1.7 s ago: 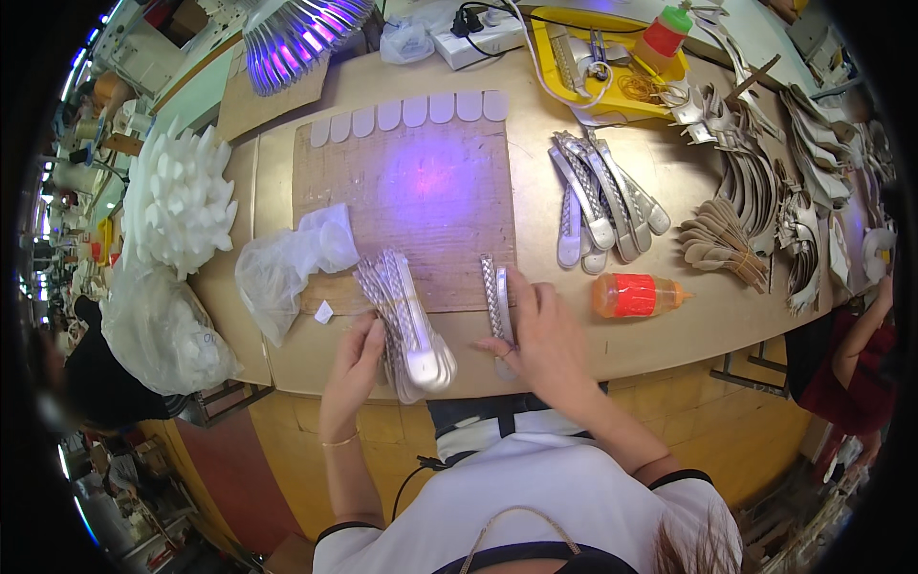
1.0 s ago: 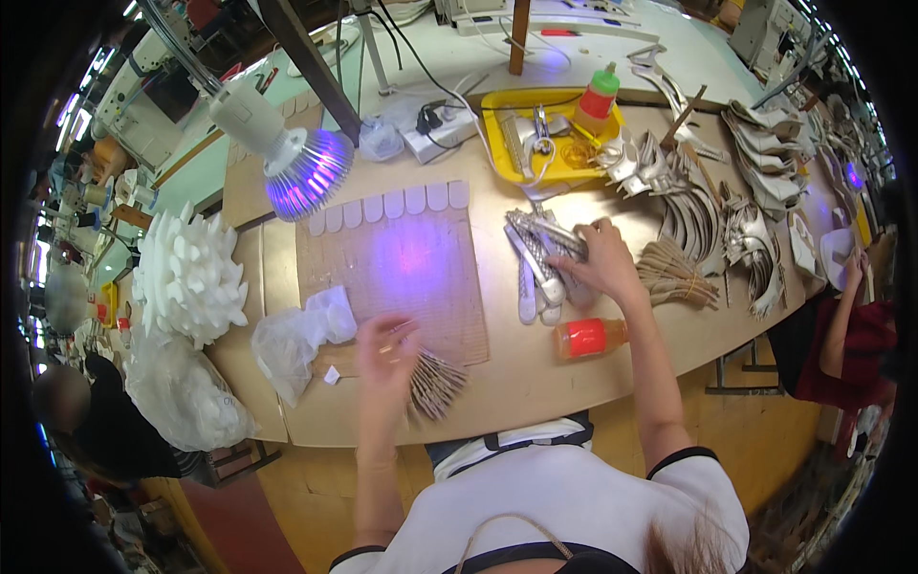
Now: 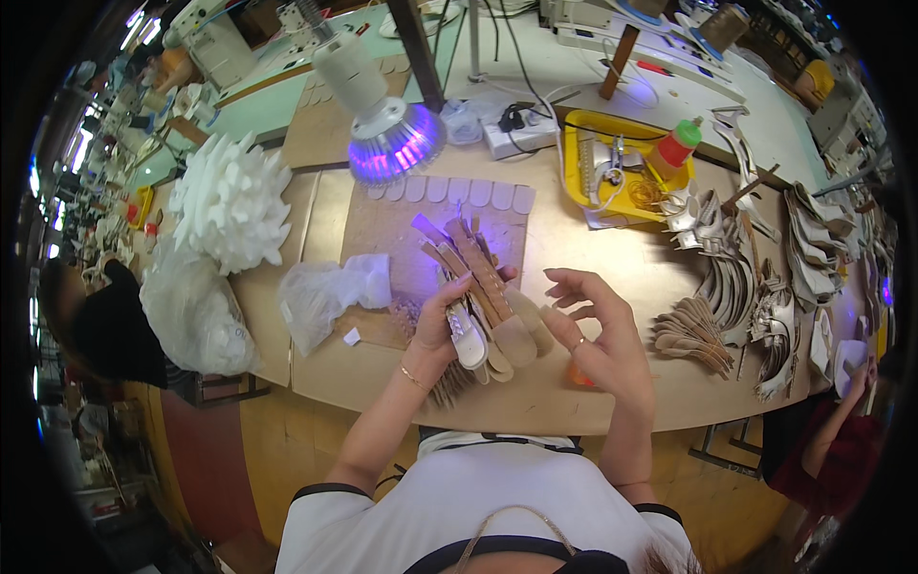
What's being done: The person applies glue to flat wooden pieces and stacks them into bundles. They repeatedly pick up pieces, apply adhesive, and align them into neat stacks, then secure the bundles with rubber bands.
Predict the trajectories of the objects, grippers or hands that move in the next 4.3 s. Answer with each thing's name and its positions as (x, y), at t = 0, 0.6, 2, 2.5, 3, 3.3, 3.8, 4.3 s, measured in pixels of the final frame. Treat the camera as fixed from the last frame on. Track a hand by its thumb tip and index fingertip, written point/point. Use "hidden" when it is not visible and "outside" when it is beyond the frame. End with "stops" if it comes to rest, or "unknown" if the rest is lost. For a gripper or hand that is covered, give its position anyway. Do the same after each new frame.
loose bunch of braided strips: (478, 298) (473, 295) (502, 299) (499, 282) (558, 282) (552, 285) (529, 295) (511, 292)
left hand: (467, 275)/(498, 261) (457, 300)/(475, 297) (488, 287)/(481, 265) (483, 264)/(488, 264) (448, 239)/(467, 229) (449, 245)/(466, 232) (439, 255)/(459, 237) (487, 289)/(483, 286)
right hand: (539, 330)/(547, 280) (534, 306)/(520, 285) (516, 300)/(514, 280) (504, 320)/(511, 292) (541, 333)/(528, 285) (516, 326)/(528, 297) (527, 339)/(517, 304) (519, 338)/(506, 303)

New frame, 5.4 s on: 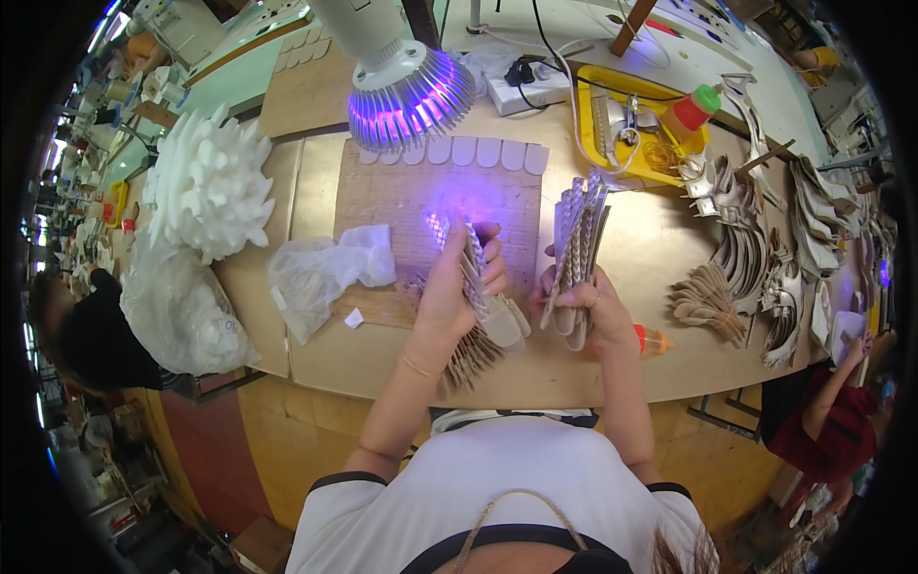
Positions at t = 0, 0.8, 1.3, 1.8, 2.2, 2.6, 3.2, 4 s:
loose bunch of braided strips: (571, 265) (541, 307) (550, 382) (537, 391) (537, 419) (524, 411) (506, 420) (466, 358)
left hand: (455, 215)/(495, 226) (543, 320)/(511, 248) (569, 402)/(571, 379) (559, 411)/(572, 373) (557, 433)/(572, 402) (551, 429)/(558, 381) (516, 437)/(547, 400) (461, 388)/(448, 332)
right hand: (561, 301)/(546, 255) (523, 372)/(525, 304) (540, 431)/(529, 405) (590, 422)/(603, 328) (530, 381)/(577, 298) (513, 383)/(543, 305) (508, 386)/(497, 327) (460, 315)/(460, 300)

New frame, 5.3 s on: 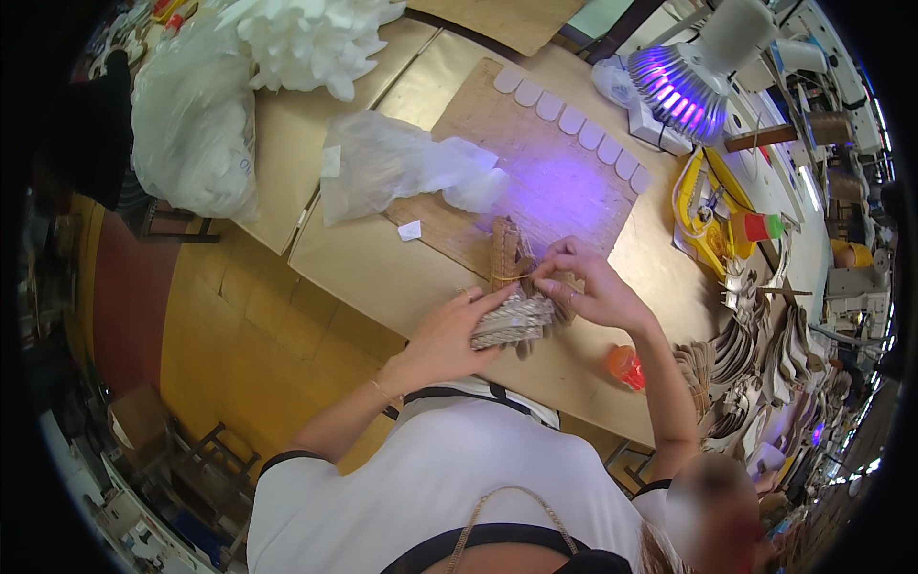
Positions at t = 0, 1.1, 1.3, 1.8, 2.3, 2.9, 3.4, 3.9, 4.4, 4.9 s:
rubber-banded bundle of braided strips: (511, 270) (533, 303) (540, 308) (561, 317) (668, 319) (659, 286) stops
loose bunch of braided strips: (514, 319) (480, 293) (487, 299) (504, 309) (571, 287) (647, 294) (602, 348) (549, 340) (512, 346) (536, 360)
left hand: (497, 343)/(503, 285) (517, 317)/(514, 288) (520, 319)/(518, 293) (535, 318)/(533, 290) (596, 273)/(599, 272) (627, 336)/(638, 237) (588, 363)/(593, 378) (558, 376)/(561, 341) (528, 369)/(535, 339) (561, 375)/(564, 366)
right hand: (543, 287)/(542, 270) (530, 336)/(579, 245) (543, 337)/(583, 253) (569, 328)/(593, 250) (683, 319)/(695, 269) (639, 281)/(663, 253) (612, 334)/(625, 265) (568, 363)/(587, 320) (589, 366)/(577, 349) (560, 392)/(603, 323)

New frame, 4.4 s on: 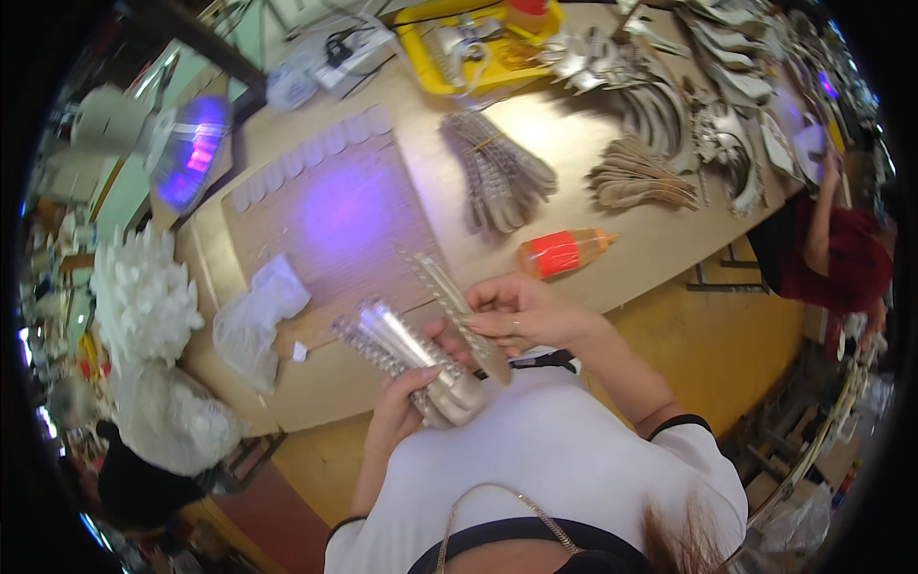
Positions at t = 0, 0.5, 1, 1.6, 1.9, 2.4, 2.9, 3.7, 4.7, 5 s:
rubber-banded bundle of braided strips: (595, 168) (595, 168) (595, 168) (487, 168) (445, 223) (450, 218) (455, 211) (445, 233) (444, 340) (439, 339)
loose bunch of braided strips: (413, 362) (438, 355) (450, 354) (359, 237) (419, 148) (410, 272) (458, 110) (464, 178) (501, 272) (545, 226)
left hand: (434, 370)/(437, 330) (459, 352)/(477, 329) (454, 363)/(485, 341) (402, 263)/(386, 238) (437, 181)/(419, 164) (457, 254)/(466, 248) (302, 107)/(347, 104) (490, 230)/(458, 213) (478, 346)/(472, 321) (468, 337)/(459, 299)
right hand: (462, 330)/(447, 323) (474, 365)/(450, 275) (416, 342)/(401, 301) (485, 204)/(506, 133) (497, 227)/(457, 178) (448, 200)/(385, 189) (514, 145)/(489, 118) (510, 243)/(483, 197) (518, 354)/(489, 287) (520, 308)/(499, 249)

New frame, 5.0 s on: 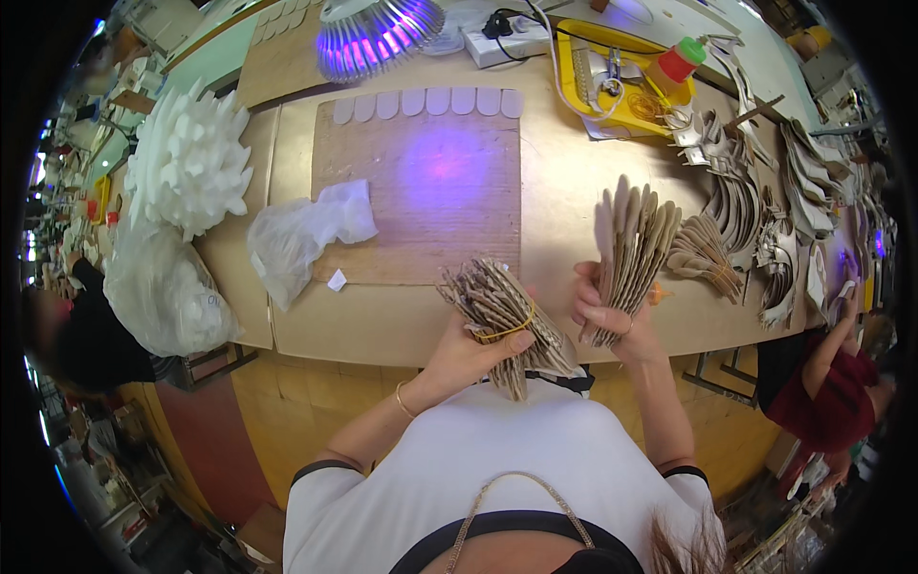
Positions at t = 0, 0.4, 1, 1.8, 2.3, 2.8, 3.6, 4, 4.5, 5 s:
rubber-banded bundle of braided strips: (502, 321) (517, 301) (511, 297) (513, 292) (514, 286) (519, 297) (549, 300) (551, 297) (558, 289) (558, 280)
loose bunch of braided strips: (627, 261) (578, 277) (570, 247) (579, 243) (563, 248) (569, 255) (586, 235) (605, 231) (604, 223) (588, 218)
left hand: (528, 330)/(525, 294) (534, 319)/(521, 280) (536, 303)/(512, 265) (515, 303)/(499, 271) (522, 302)/(502, 266) (520, 306)/(510, 276) (513, 310)/(516, 282) (522, 303)/(522, 277) (515, 287)/(516, 261) (526, 283)/(527, 261)
right hand: (582, 323)/(575, 264) (537, 342)/(547, 277) (529, 315)/(537, 261) (532, 307)/(539, 265) (531, 309)/(542, 254) (530, 318)/(538, 269) (541, 311)/(542, 256) (534, 305)/(542, 257) (552, 295)/(551, 250) (562, 281)/(547, 257)

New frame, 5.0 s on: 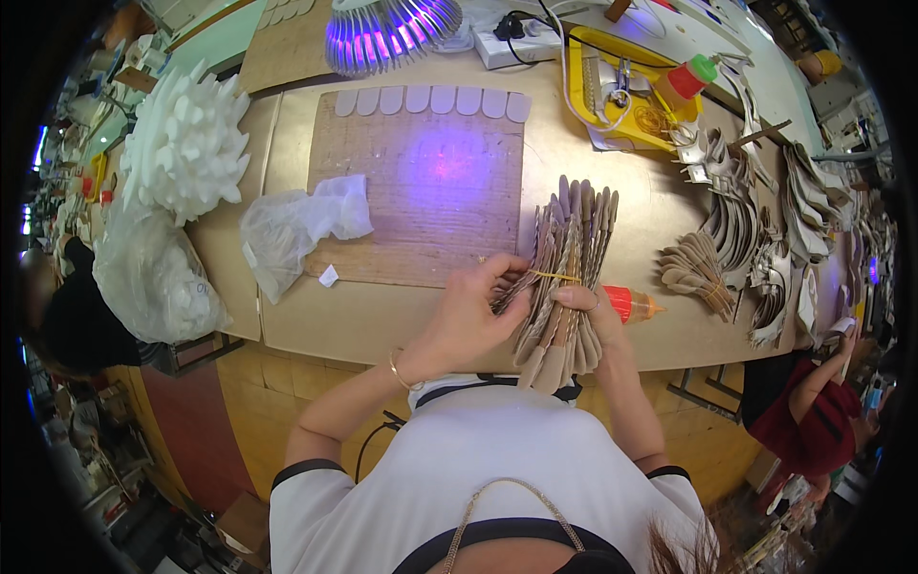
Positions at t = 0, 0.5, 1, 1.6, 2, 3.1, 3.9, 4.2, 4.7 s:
rubber-banded bundle of braided strips: (554, 290) (540, 316) (522, 327) (516, 337) (521, 330) (539, 286) (504, 304) (502, 328) (455, 308)
loose bunch of braided strips: (588, 230) (571, 238) (547, 254) (541, 263) (546, 254) (567, 203) (532, 232) (531, 261) (526, 276)
left hand: (521, 291)/(524, 268) (526, 295)/(525, 264) (529, 312)/(520, 298) (499, 320)/(495, 307) (500, 320)/(501, 304) (516, 306)/(513, 289) (542, 328)/(524, 264) (525, 351)/(527, 306) (495, 331)/(496, 297)
right hand: (558, 291)/(543, 265) (551, 317)/(530, 266) (521, 331)/(519, 265) (513, 342)/(514, 280) (515, 332)/(522, 260) (535, 288)/(554, 203) (509, 307)/(525, 235) (515, 325)/(514, 257) (511, 350)/(517, 291)

